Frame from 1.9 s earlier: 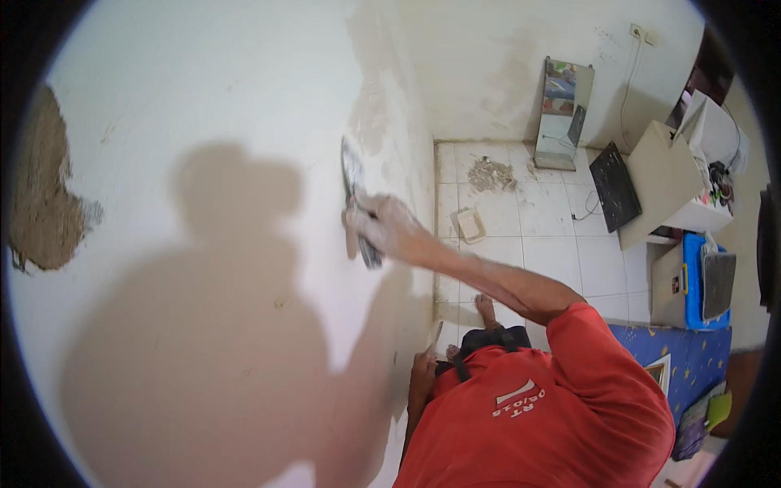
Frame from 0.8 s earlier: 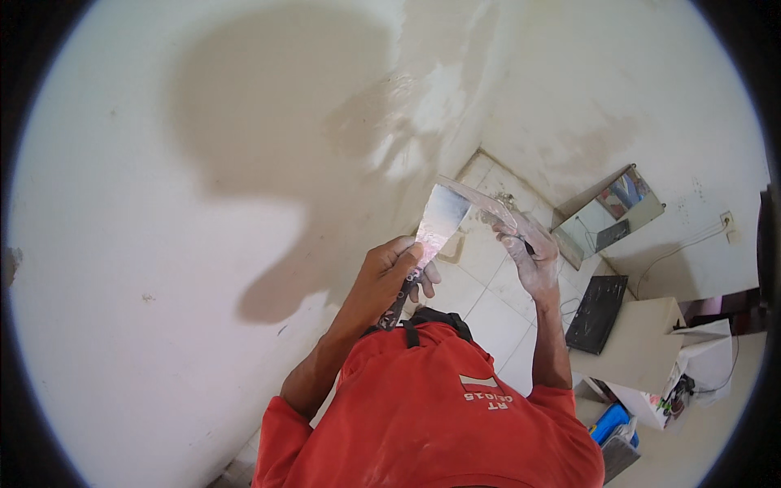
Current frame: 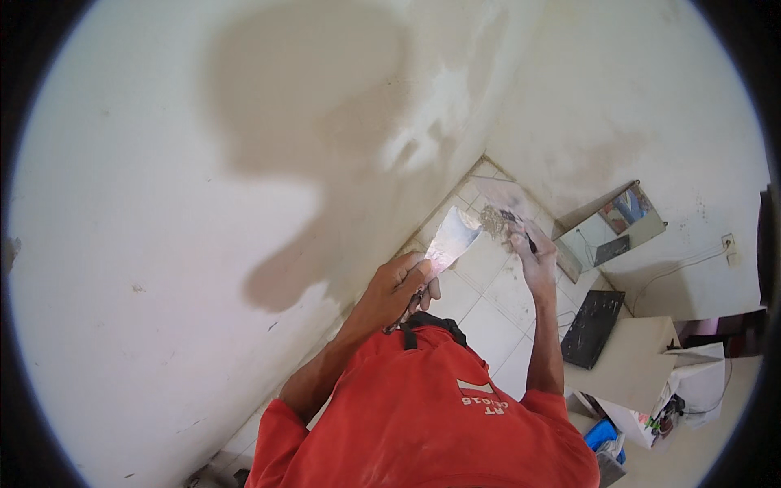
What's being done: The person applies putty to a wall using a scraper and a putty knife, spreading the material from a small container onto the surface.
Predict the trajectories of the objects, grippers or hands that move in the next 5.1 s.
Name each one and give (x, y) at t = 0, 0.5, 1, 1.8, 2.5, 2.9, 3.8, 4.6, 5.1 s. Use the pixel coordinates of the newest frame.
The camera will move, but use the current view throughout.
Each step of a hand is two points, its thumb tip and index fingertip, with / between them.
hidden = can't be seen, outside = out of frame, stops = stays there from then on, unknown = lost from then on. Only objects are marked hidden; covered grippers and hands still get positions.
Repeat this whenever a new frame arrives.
wide scraper with black and orange handle: (509, 211) (501, 224) (507, 213) (494, 227) (500, 209) (488, 233) (486, 170) (421, 128) (424, 120)
narrow putty knife with black handle: (433, 264) (434, 259) (428, 253) (433, 247) (425, 242) (398, 241) (355, 252) (393, 273) (396, 267)
left hand: (427, 262)/(435, 282) (430, 258)/(439, 273) (426, 255)/(438, 262) (428, 247)/(438, 258) (422, 250)/(431, 253) (405, 246)/(409, 225) (358, 269)/(366, 248) (392, 281)/(394, 276) (396, 275)/(397, 271)
right hand: (514, 232)/(513, 220) (506, 247)/(505, 234) (511, 236)/(505, 232) (503, 242)/(500, 224) (508, 232)/(510, 216) (503, 246)/(507, 225) (500, 188)/(503, 173) (443, 129)/(442, 119) (444, 121)/(439, 109)

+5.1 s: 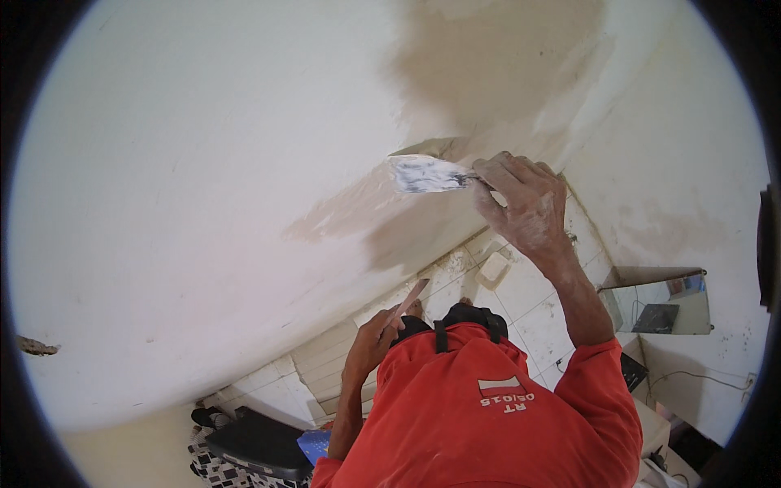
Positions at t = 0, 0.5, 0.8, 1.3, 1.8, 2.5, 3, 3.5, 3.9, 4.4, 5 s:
wide scraper with black and orange handle: (458, 178) (478, 150) (494, 140) (569, 153) (548, 153) (377, 247) (474, 312) (459, 360) (432, 373) (470, 339) (426, 357)
narrow putty knife with black handle: (400, 311) (402, 304) (405, 305) (402, 308) (377, 319) (346, 333) (346, 330) (345, 339) (344, 354) (347, 351) (363, 317)
left hand: (397, 321)/(401, 314) (397, 315)/(400, 312) (399, 317)/(403, 309) (395, 321)/(400, 310) (368, 330)/(379, 317) (336, 341)/(347, 329) (338, 335)/(346, 338) (335, 341)/(358, 340) (335, 353)/(360, 356) (337, 352)/(358, 356) (353, 321)/(379, 316)
right hand: (485, 184)/(481, 168) (507, 149)/(507, 137) (517, 135)/(524, 122) (573, 159)/(578, 160) (543, 166)/(540, 144) (366, 282)/(382, 241) (470, 331)/(456, 322) (445, 388)/(450, 363) (440, 387)/(438, 368) (457, 360)/(466, 344) (431, 376)/(426, 365)

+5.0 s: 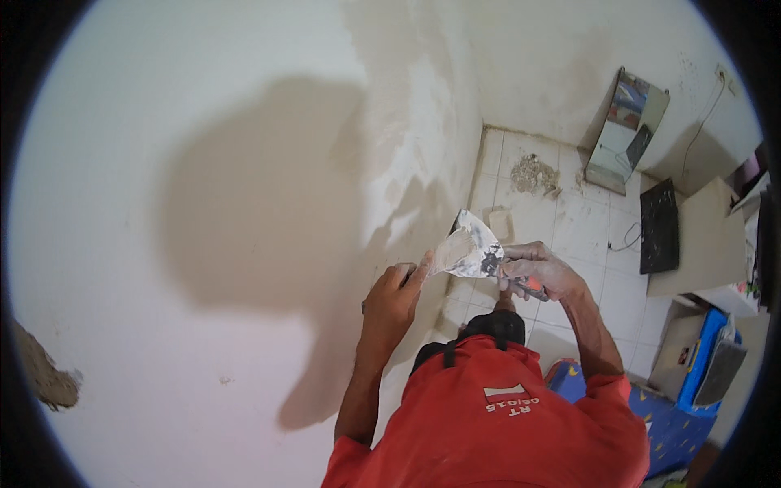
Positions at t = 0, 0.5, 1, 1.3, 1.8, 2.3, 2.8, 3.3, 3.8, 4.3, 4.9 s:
wide scraper with black and orange handle: (489, 260) (435, 174) (386, 180) (417, 202) (392, 172) (404, 165) (365, 248) (365, 212) (352, 217) (369, 188) (366, 185)
narrow putty knife with black handle: (417, 272) (401, 305) (404, 340) (401, 344) (405, 348) stops
left hand: (414, 287)/(427, 255) (400, 320)/(402, 305) (404, 352)/(405, 346) (401, 353)/(402, 344) (405, 356)/(406, 347) (404, 358)/(407, 355) (407, 359)/(409, 359) (406, 364)/(408, 359) (404, 365)/(407, 365) (406, 362)/(408, 358) (405, 362)/(407, 356)
right hand: (507, 268)/(497, 269) (437, 194)/(435, 176) (395, 203)/(392, 174) (414, 216)/(414, 195) (395, 191)/(396, 163) (403, 178)/(399, 170) (375, 264)/(368, 226) (370, 231)/(374, 200) (356, 237)/(363, 202) (364, 199)/(366, 185) (363, 197)/(364, 205)

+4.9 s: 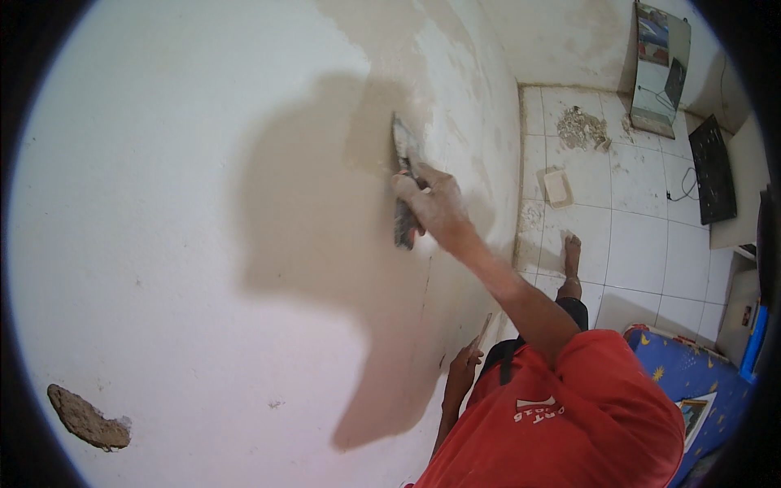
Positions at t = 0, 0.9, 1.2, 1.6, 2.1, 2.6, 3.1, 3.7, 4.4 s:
wide scraper with black and orange handle: (404, 167) (398, 234) (438, 177) (394, 266) (388, 180) (419, 167) (415, 158) (392, 147) (440, 166)
right hand: (403, 182)/(407, 190) (410, 254)/(408, 213) (435, 193)/(431, 181) (408, 285)/(403, 239) (381, 197)/(386, 183) (439, 192)/(429, 145) (442, 175)/(419, 146) (424, 164)/(400, 135) (461, 192)/(447, 162)

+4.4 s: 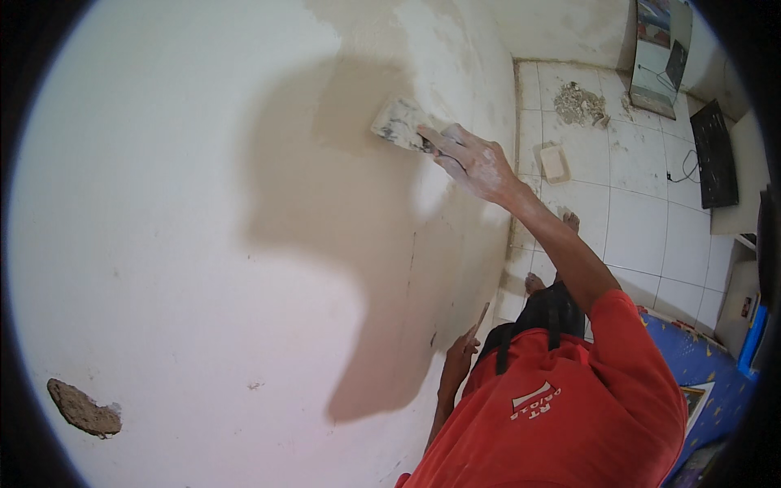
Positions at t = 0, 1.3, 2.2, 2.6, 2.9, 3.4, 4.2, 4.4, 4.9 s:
wide scraper with black and orange handle: (421, 138) (444, 108) (432, 139) (449, 179) (445, 113) (458, 131) (429, 196) (442, 119) (397, 236)
left hand: (473, 340)/(474, 329) (481, 343)/(483, 330) (484, 341)/(486, 326) (484, 337)/(486, 322) (481, 340)/(483, 326) (481, 338)/(481, 319) (471, 333)/(476, 332) (472, 333)/(476, 331) (478, 319)/(482, 316)
right hand: (444, 164)/(428, 134) (456, 120)/(439, 96) (435, 155)/(431, 125) (457, 191)/(447, 162) (458, 126)/(440, 103) (470, 143)/(459, 120) (439, 212)/(431, 176) (439, 142)/(440, 141) (407, 259)/(397, 216)

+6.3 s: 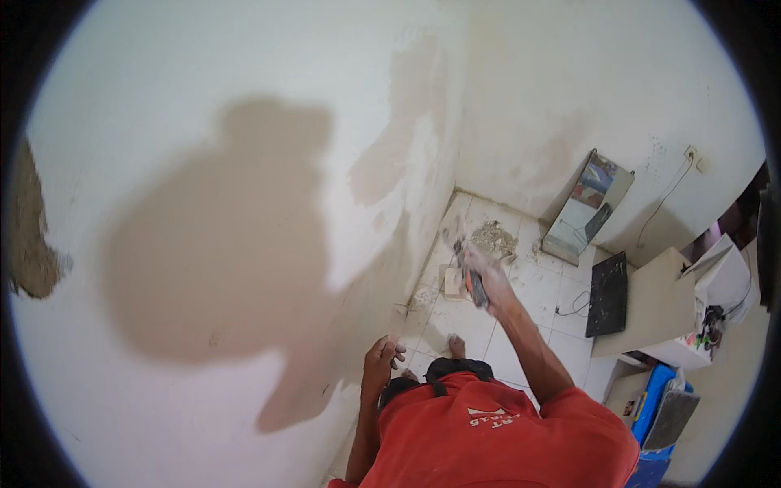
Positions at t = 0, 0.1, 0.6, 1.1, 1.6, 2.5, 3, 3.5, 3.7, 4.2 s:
wide scraper with black and orange handle: (463, 256) (462, 221) (425, 136) (411, 155) (433, 139) (482, 238) (488, 215) (477, 230) (484, 187) (429, 165)
narrow putty knife with black handle: (393, 337) (392, 338) (382, 389) (376, 393) (376, 396) (425, 274) (426, 273) (414, 270) (406, 266) (423, 354)
left hand: (390, 343)/(400, 345) (391, 343)/(399, 345) (382, 391)/(390, 393) (377, 395)/(384, 396) (378, 397)/(385, 399) (423, 272)/(434, 274) (418, 277)/(429, 278) (411, 269)/(419, 269) (404, 270)/(407, 273) (423, 353)/(430, 357)
right hand: (464, 253)/(455, 256) (462, 216)/(454, 224) (424, 140)/(419, 137) (413, 171)/(414, 149) (431, 146)/(428, 139) (498, 244)/(484, 231) (503, 229)/(490, 215) (514, 235)/(490, 220) (516, 198)/(488, 182) (437, 174)/(433, 156)

